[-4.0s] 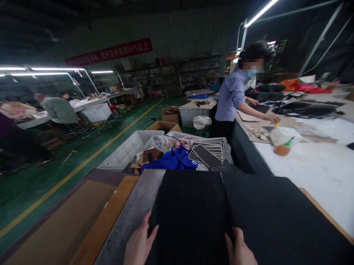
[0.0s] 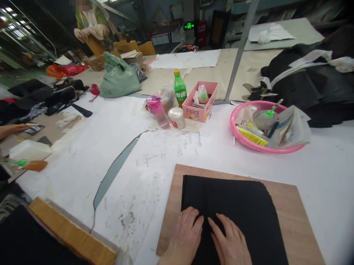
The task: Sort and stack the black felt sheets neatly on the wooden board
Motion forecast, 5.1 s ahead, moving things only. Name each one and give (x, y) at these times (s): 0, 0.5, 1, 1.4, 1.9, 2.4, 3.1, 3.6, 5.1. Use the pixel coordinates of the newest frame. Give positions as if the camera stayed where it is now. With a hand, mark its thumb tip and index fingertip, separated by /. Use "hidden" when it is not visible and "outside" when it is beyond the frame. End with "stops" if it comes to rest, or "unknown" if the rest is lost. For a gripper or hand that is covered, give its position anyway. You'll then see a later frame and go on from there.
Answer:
stack of black felt sheets: (230, 222) (230, 220) (227, 224) (228, 224) (230, 216) (230, 218) (230, 214) (230, 218) (231, 241)
left hand: (193, 228)/(201, 221) (190, 221)/(197, 212) (188, 229)/(194, 219) (187, 227)/(193, 218) (182, 228)/(189, 221) (191, 241)/(193, 232) (202, 215)/(209, 206) (180, 212)/(179, 203) (199, 238)/(195, 241)
right hand: (217, 238)/(210, 224) (227, 244)/(218, 228) (245, 255)/(234, 242) (252, 250)/(244, 232) unknown

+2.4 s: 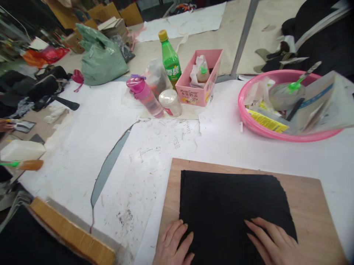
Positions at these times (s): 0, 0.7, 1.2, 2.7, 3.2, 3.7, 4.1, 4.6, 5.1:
stack of black felt sheets: (235, 219) (236, 218) (235, 221) (236, 250) (236, 249) (236, 246) (238, 249) (235, 236) (234, 233)
left hand: (189, 246)/(192, 235) (202, 218)/(210, 208) (178, 213)/(177, 203) (199, 244)/(195, 245) (195, 262)/(189, 248) (191, 254)/(189, 246) (186, 252)/(188, 249) (184, 236)/(184, 247) (187, 214)/(184, 209)

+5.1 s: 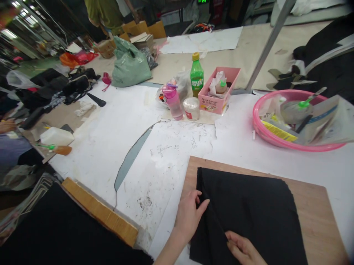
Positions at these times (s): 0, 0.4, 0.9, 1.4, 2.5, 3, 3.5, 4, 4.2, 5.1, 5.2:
stack of black felt sheets: (248, 222) (249, 225) (249, 230) stops
left hand: (207, 202)/(203, 199) (206, 203)/(204, 209) (202, 208)/(205, 210) (203, 209)/(200, 214) stops
right hand: (227, 243)/(224, 246) (219, 235)/(220, 242) (216, 225)/(216, 233) (216, 226)/(215, 231) (214, 222)/(217, 230) (214, 222)/(216, 229) (214, 222)/(215, 229) (215, 221)/(215, 229) (214, 221)/(214, 229) (211, 219)/(213, 221) (210, 225)/(212, 221)

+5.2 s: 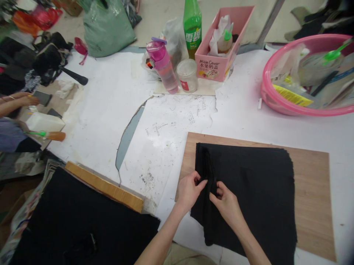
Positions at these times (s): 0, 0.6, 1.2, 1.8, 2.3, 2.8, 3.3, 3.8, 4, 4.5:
stack of black felt sheets: (247, 197) (246, 196) (245, 190) (246, 190) (245, 191) (246, 193) stops
left hand: (205, 181)/(200, 184) (205, 181)/(200, 185) (202, 176)/(199, 185) (204, 178)/(204, 176) (207, 178)/(207, 182) (210, 182)/(205, 181) (204, 181)/(197, 189) stops
right hand: (209, 193)/(211, 189) (213, 191)/(215, 197) (214, 188)/(217, 195) (213, 190)/(212, 197) (211, 191)/(212, 199) (211, 190)/(212, 198) (211, 190)/(211, 196) (207, 199)/(216, 204) (207, 208)/(215, 212) (202, 201)/(206, 200)

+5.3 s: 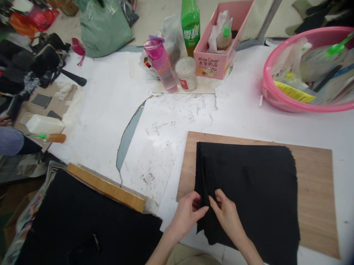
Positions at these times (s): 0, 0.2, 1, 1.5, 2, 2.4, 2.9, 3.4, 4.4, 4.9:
left hand: (206, 208)/(204, 205) (209, 213)/(204, 209) (204, 207)/(203, 211) (199, 206)/(198, 210) (202, 198)/(195, 191) (198, 174)/(194, 167) (205, 201)/(204, 202) (205, 201)/(205, 202) (207, 203)/(204, 201) (200, 186)/(200, 182)
right hand: (210, 198)/(214, 201) (210, 199)/(214, 201) (209, 204)/(211, 203) (212, 202)/(217, 207) (214, 202)/(217, 205) (213, 202)/(217, 206) (215, 205)/(223, 213) (213, 206)/(218, 214) (209, 203)/(214, 208) (207, 204)/(217, 209)

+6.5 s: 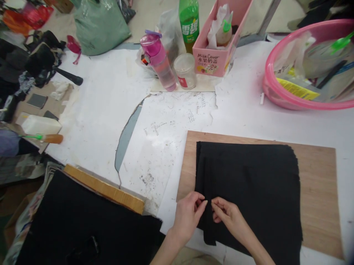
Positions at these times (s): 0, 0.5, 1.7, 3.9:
stack of black felt sheets: (249, 194) (249, 196) (249, 196) (248, 182)
left hand: (204, 201)/(204, 201) (205, 202)/(206, 206) (205, 202)/(205, 205) (198, 191)/(196, 187)
right hand: (212, 204)/(210, 209) (211, 204)/(210, 210) (210, 217)/(211, 223) (216, 203)/(211, 191)

